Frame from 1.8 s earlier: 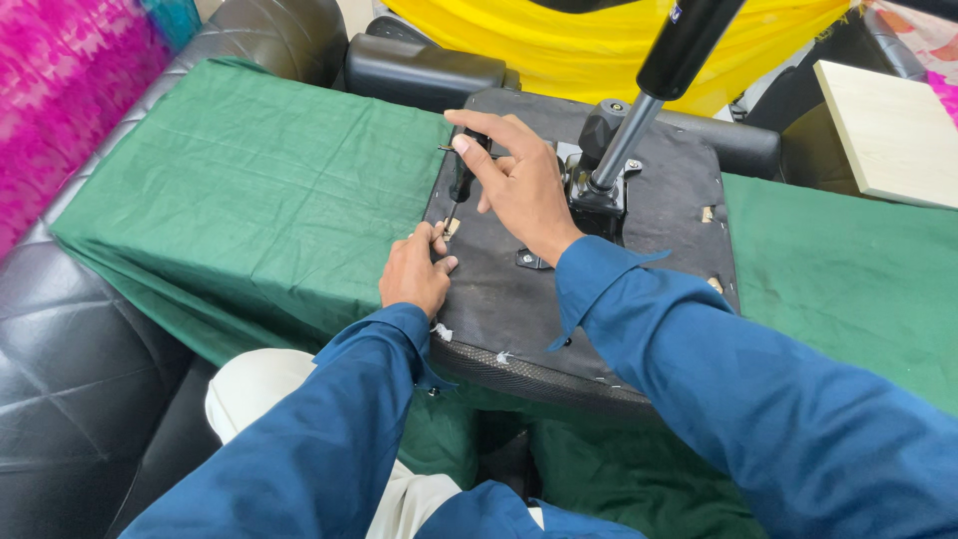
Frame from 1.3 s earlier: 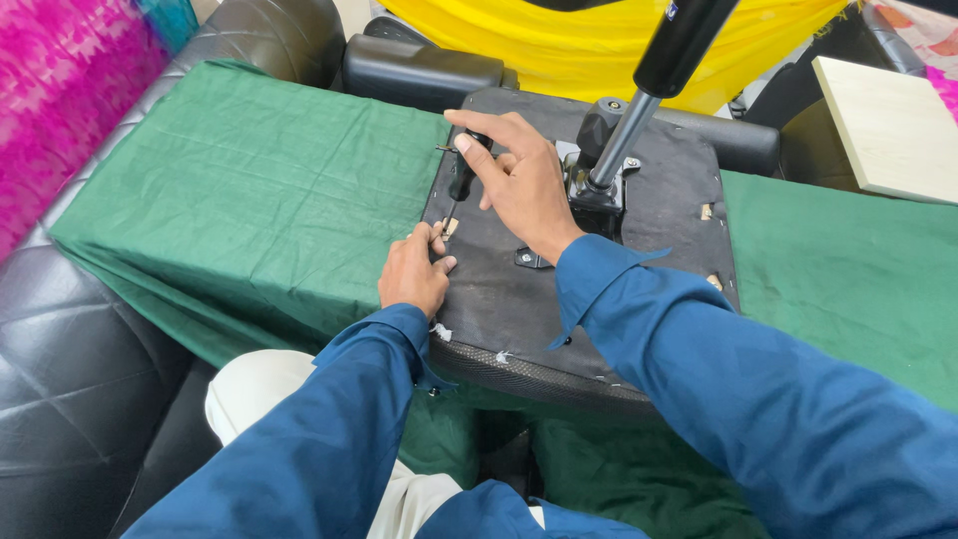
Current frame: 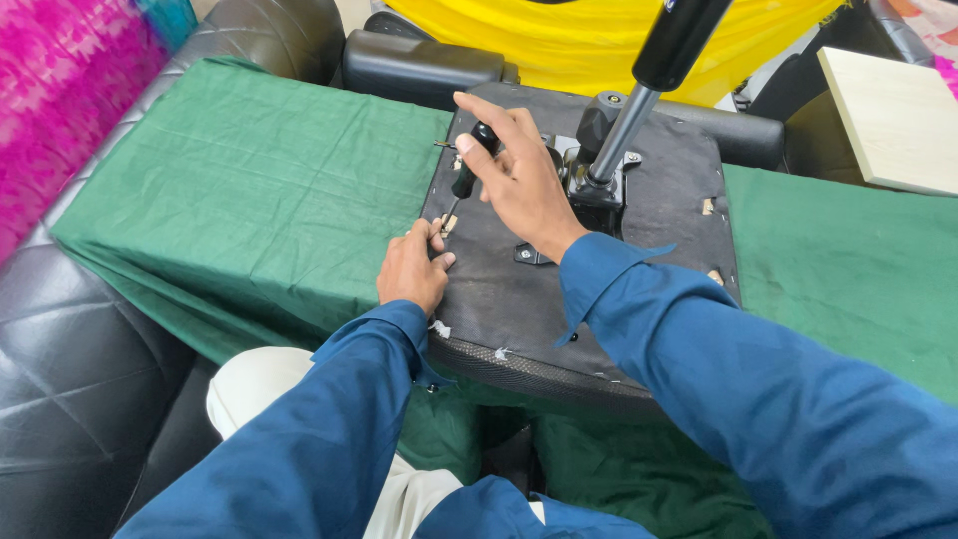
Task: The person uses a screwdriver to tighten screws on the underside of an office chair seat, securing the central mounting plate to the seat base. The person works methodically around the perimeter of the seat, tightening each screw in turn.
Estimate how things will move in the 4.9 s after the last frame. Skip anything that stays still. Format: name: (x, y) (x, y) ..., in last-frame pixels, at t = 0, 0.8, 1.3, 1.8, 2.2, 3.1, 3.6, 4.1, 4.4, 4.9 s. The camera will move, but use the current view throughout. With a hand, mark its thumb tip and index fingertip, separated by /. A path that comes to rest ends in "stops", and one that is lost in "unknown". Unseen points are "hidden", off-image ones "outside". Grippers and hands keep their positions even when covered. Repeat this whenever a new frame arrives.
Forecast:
black-handled screwdriver: (465, 177) (457, 175) (456, 175) (456, 176) (459, 175) (465, 175) (459, 177) (464, 175) (473, 179) (505, 203)
right hand: (466, 147)/(458, 100) (463, 141)/(448, 100) (467, 134)/(450, 101) (463, 134)/(448, 96) (467, 137)/(449, 96) (468, 132)/(458, 104) (455, 142)/(449, 111) (480, 135)/(473, 93) (463, 142)/(482, 138) (513, 169)/(532, 186)

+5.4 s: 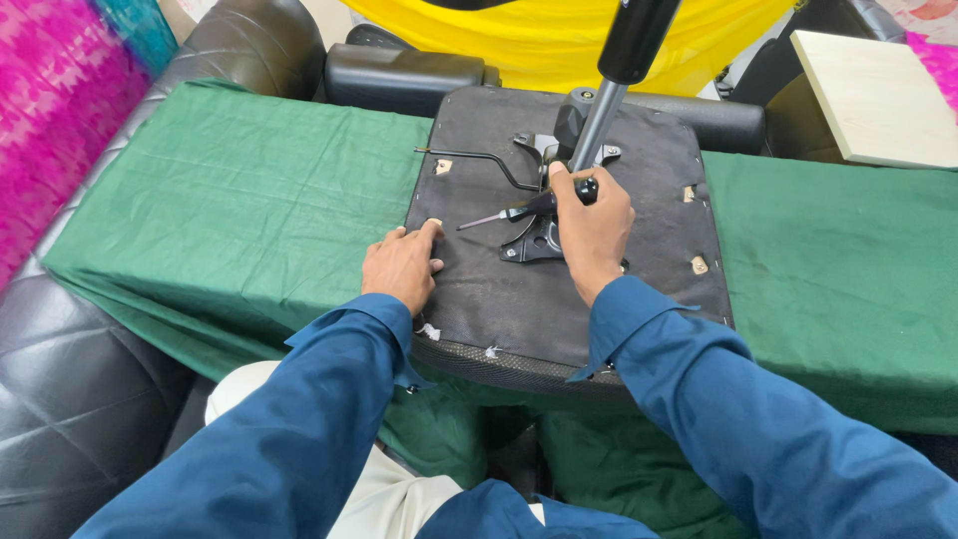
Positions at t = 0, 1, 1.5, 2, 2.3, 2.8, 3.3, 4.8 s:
black-handled screwdriver: (527, 208) (687, 221) (646, 239) (646, 239) (646, 239) (646, 239) (646, 239) (663, 226)
small silver screw: hidden hidden hidden hidden hidden (766, 256) (640, 202) (443, 216)
left hand: (436, 263)/(434, 234) (502, 279)/(490, 249) (511, 267)/(496, 250) (512, 260)/(497, 249) (510, 258)/(496, 249) (509, 258)/(496, 248) (553, 254)/(540, 230) (451, 218)/(442, 215)
right hand: (555, 168)/(564, 191) (700, 238)/(713, 244) (674, 240)/(687, 244) (729, 288)/(727, 261) (725, 289)/(723, 264) (758, 251)/(762, 245) (637, 212)/(643, 202) (685, 232)/(690, 224)

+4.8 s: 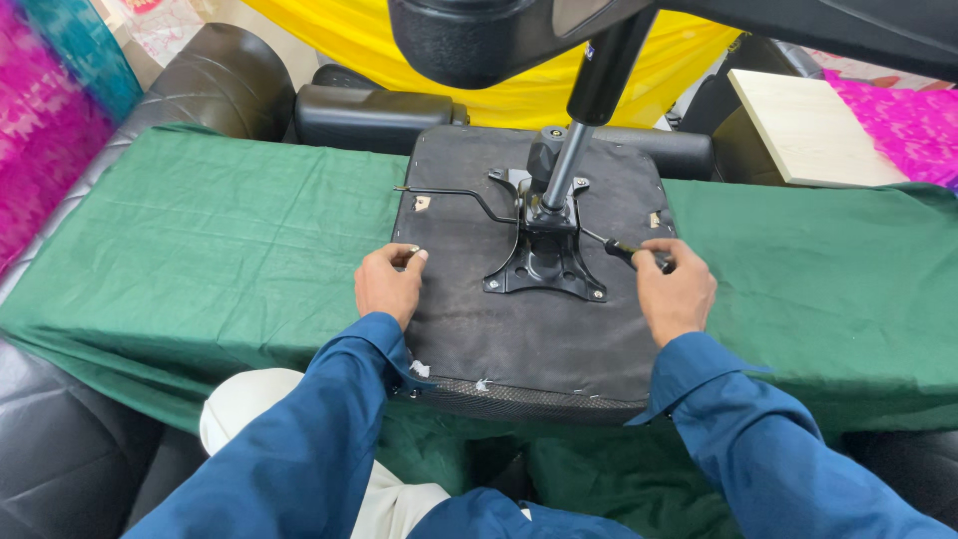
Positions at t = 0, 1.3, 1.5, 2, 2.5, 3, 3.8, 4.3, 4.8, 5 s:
black-handled screwdriver: (623, 252) (485, 143) (479, 145) (466, 159) (455, 157) (447, 161) (434, 156) (448, 154) (444, 148) (437, 148)
small silver screw: (413, 250) (430, 218) (434, 212) (438, 219) (447, 218) (431, 217) (429, 215) stops
left hand: (421, 252)/(412, 250) (431, 224)/(425, 212) (435, 218)/(422, 199) (444, 222)/(438, 197) (449, 224)/(443, 198) (451, 227)/(442, 198) (448, 225)/(432, 190) (448, 228)/(424, 184) (453, 237)/(425, 183) (453, 237)/(427, 184)
right hand: (642, 257)/(647, 249) (508, 103)/(520, 74) (494, 109)/(506, 81) (473, 120)/(484, 95) (463, 122)/(472, 95) (453, 130)/(460, 101) (437, 121)/(439, 91) (456, 112)/(454, 84) (453, 110)/(453, 76) (440, 114)/(443, 87)

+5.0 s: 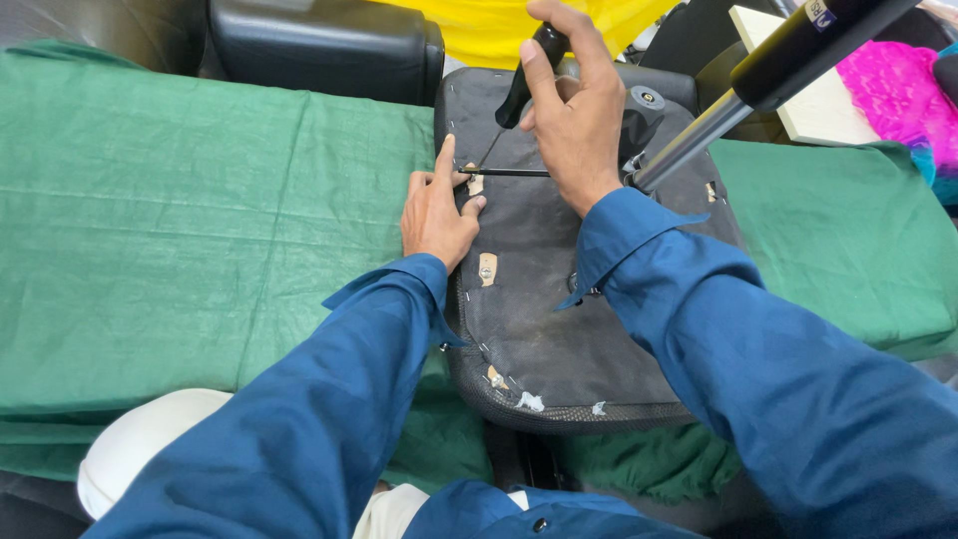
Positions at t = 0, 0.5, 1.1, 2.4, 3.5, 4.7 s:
right hand: (530, 56)/(536, 16) (528, 54)/(534, 13) (532, 57)/(543, 22) (565, 52)/outside (555, 49)/(556, 9) (566, 44)/outside

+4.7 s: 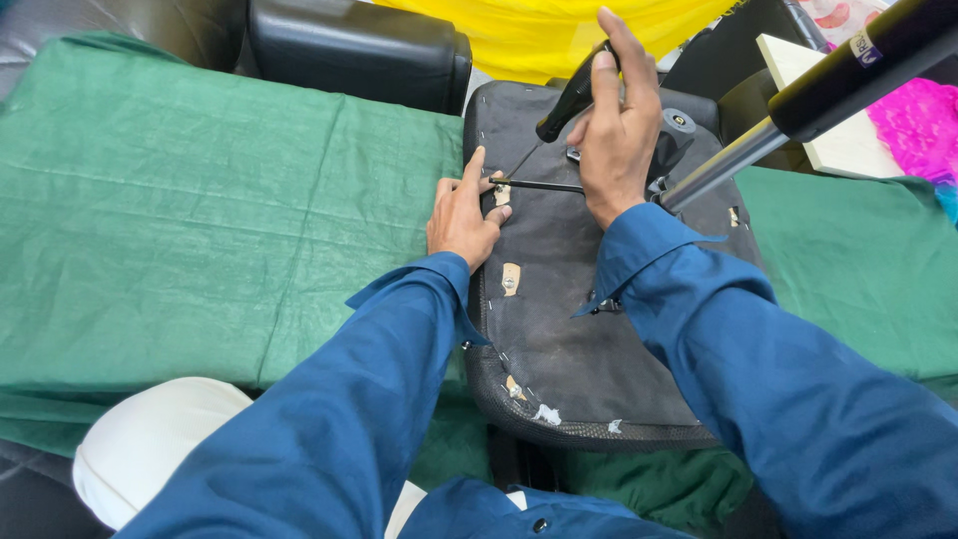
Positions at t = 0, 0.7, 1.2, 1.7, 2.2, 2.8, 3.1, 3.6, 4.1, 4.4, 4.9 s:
right hand: (604, 64)/(607, 20) (590, 67)/(602, 13) (592, 75)/(604, 25) (586, 73)/(601, 28) (595, 71)/(603, 18) (599, 72)/(603, 27) (579, 63)/(583, 41) (576, 64)/(589, 32) (593, 67)/(595, 32) (600, 62)/(596, 29) (602, 64)/(606, 16)

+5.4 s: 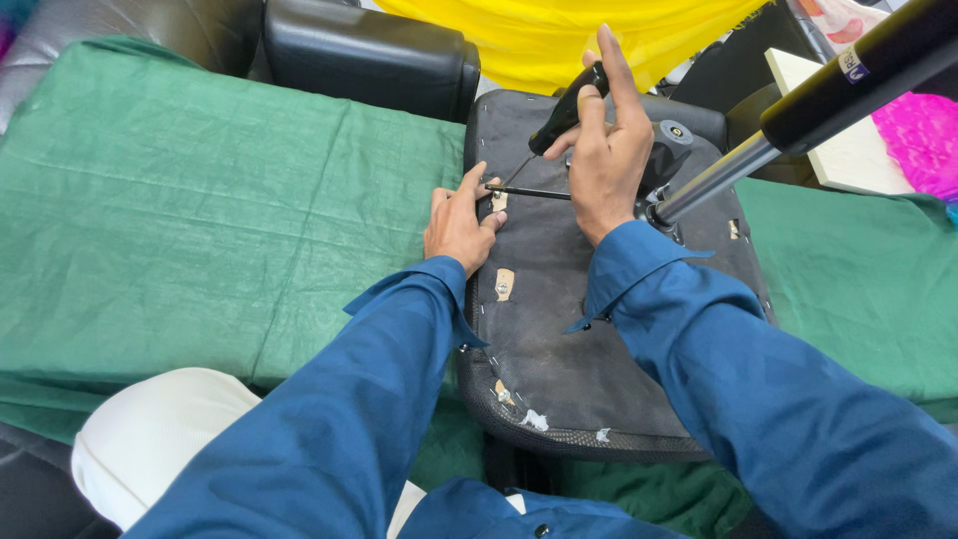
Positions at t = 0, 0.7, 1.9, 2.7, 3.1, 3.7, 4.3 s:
right hand: (587, 88)/(599, 37) (574, 83)/(583, 45) (583, 101)/(602, 57) (576, 84)/(575, 53) stops

